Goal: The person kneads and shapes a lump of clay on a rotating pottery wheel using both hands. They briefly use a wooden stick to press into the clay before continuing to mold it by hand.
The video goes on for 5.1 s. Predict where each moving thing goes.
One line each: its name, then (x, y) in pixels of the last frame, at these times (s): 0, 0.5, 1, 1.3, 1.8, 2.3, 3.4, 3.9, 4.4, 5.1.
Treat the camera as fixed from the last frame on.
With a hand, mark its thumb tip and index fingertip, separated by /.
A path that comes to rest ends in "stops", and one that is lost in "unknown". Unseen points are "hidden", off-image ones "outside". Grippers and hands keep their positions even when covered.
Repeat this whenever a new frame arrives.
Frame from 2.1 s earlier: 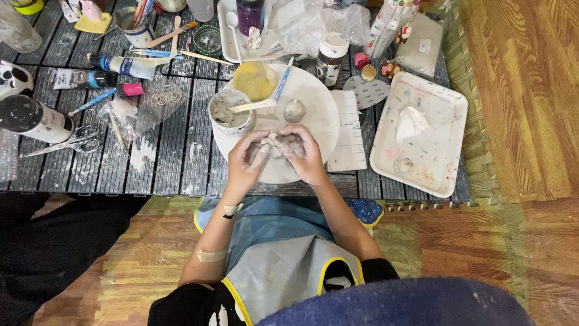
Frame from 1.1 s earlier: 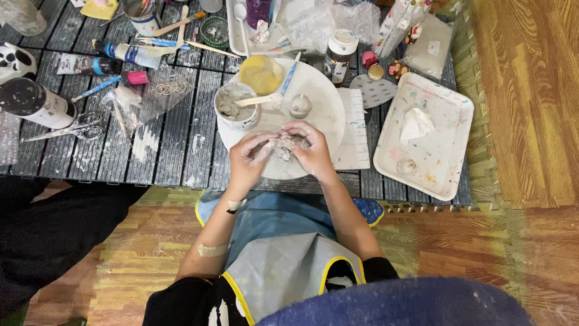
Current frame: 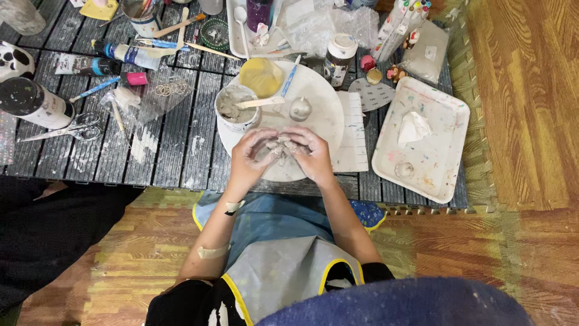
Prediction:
lump of grey clay: (280, 148) (280, 149) (281, 149) (280, 149) (280, 149) (279, 150) (291, 149) (295, 147) (286, 147) (281, 147)
left hand: (279, 153)/(276, 134) (276, 151)/(278, 138) (270, 143)/(276, 137) (279, 153)/(277, 137) (279, 151)/(278, 137) (278, 153)/(276, 139) (296, 163)/(297, 140) (300, 147)/(292, 146) (286, 164)/(278, 127) (264, 159)/(261, 141)
right hand: (289, 146)/(288, 130) (289, 144)/(286, 136) (288, 148)/(286, 137) (296, 146)/(287, 136) (290, 145)/(284, 128) (287, 150)/(287, 139) (329, 132)/(325, 123) (331, 133)/(327, 124) (305, 138)/(306, 130) (270, 145)/(275, 140)

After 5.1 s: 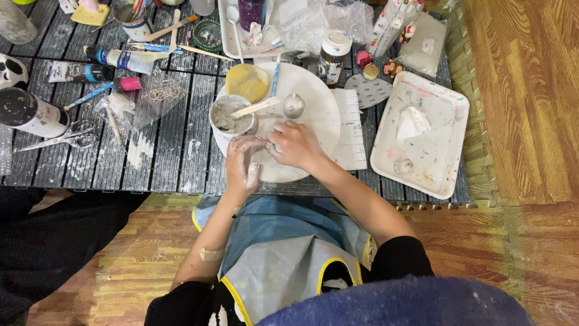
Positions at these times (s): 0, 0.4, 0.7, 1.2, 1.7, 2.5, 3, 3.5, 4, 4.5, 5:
lump of grey clay: (279, 147) (284, 148) (288, 149) (282, 150) (292, 149) (280, 156) (259, 164) (258, 160) (256, 157) (261, 156) (280, 158)
left hand: (261, 159)/(258, 142) (252, 151)/(248, 134) (256, 151)/(250, 135) (265, 157)/(257, 137) (295, 156)/(302, 142) (295, 176)/(281, 135) (266, 162)/(265, 136) (243, 170)/(221, 142) (246, 174)/(230, 150) (247, 175)/(229, 151) (270, 181)/(244, 163)
right hand: (268, 145)/(273, 140) (282, 165)/(273, 134) (282, 156)/(281, 140) (278, 170)/(278, 135) (349, 137)/(348, 115) (329, 141)/(320, 122) (251, 177)/(248, 166) (241, 169)/(245, 149) (241, 159)/(250, 146) (247, 173)/(238, 143) (263, 161)/(278, 156)

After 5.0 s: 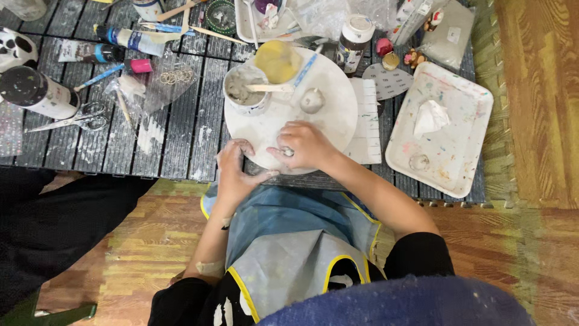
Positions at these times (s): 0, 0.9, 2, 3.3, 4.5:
lump of grey clay: (288, 150) (296, 149) (276, 149) (260, 154) (275, 150)
left hand: (276, 173)/(251, 154) (306, 162)/(305, 133) (271, 167)/(265, 141) (238, 151)/(238, 142) (260, 122)/(218, 79)
right hand: (270, 153)/(285, 148) (353, 140)/(348, 111) (274, 156)/(279, 134) (249, 148)/(253, 135) (270, 156)/(269, 142)

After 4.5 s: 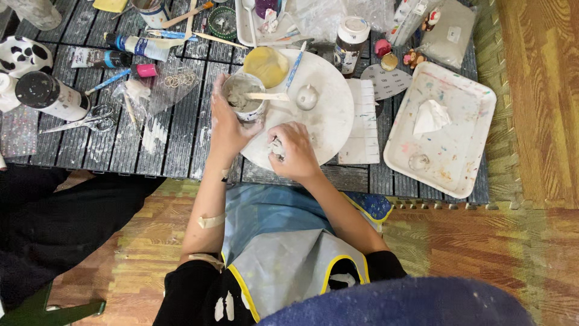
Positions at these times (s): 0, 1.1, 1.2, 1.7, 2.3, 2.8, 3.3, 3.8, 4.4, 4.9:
lump of grey clay: (277, 148) (307, 135) (308, 137) (313, 134) (318, 142) (324, 146) (329, 137) (331, 138) (329, 138) (317, 144)
left hand: (263, 120)/(221, 78) (291, 161)/(264, 113) (300, 158)/(272, 97) (312, 145)/(283, 99) (303, 148)/(265, 96) (291, 140)/(265, 107) (315, 168)/(313, 152) (311, 169)/(317, 162) (313, 156)/(319, 145) (309, 158)/(323, 125)
right hand: (272, 153)/(272, 139) (326, 124)/(311, 115) (331, 123)/(310, 118) (308, 121)/(305, 125) (336, 112)/(325, 129) (338, 115)/(324, 127) (350, 109)/(330, 117) (352, 111)/(334, 123) (349, 110)/(331, 120) (330, 115)/(310, 121)

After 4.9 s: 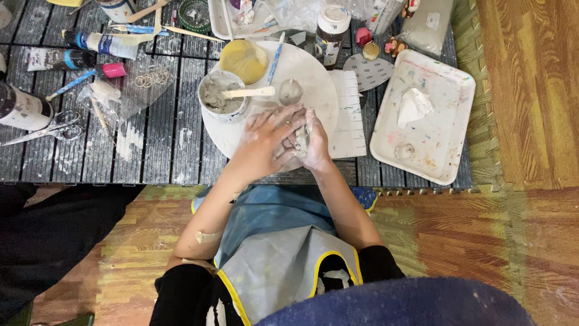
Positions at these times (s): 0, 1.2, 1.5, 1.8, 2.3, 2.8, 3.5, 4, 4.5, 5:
lump of grey clay: (300, 139) (283, 138) (273, 135) (264, 138) (278, 147) (278, 150) (272, 152) (276, 133) (284, 138) (287, 138)
left hand: (293, 155)/(305, 120) (292, 149)/(277, 121) (288, 143)/(269, 130) (281, 140)/(253, 136) (291, 145)/(275, 136) (289, 147)/(276, 132) (281, 150)/(273, 145) (291, 145)/(265, 117) (297, 158)/(280, 133) (292, 156)/(281, 126)
right hand: (312, 108)/(293, 115) (288, 127)/(292, 114) (277, 133)/(279, 117) (297, 120)/(283, 115) (293, 119)/(283, 124) (294, 122)/(284, 125) (299, 124)/(286, 128) (278, 138)/(279, 111) (289, 136)/(289, 117) (306, 117)/(297, 105)

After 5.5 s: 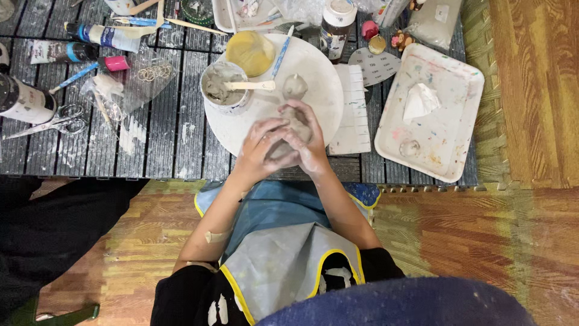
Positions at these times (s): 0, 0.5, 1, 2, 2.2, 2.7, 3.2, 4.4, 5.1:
lump of grey clay: (296, 128) (305, 136) (256, 131) (255, 144) (261, 124) (280, 125) (288, 127) stops
left hand: (298, 154)/(289, 129) (300, 165)/(282, 116) (279, 133)/(255, 116) (276, 132)/(260, 140) (280, 148)/(257, 124) (283, 139)/(262, 112) (288, 144)/(273, 123) (288, 149)/(270, 132) (287, 145)/(272, 121)
right hand: (285, 136)/(290, 101) (293, 130)/(309, 126) (302, 126)/(286, 101) (315, 123)/(294, 109) (293, 125)/(290, 106) (290, 130)/(286, 103) (303, 122)/(290, 109) (287, 132)/(287, 119) (307, 122)/(286, 112)

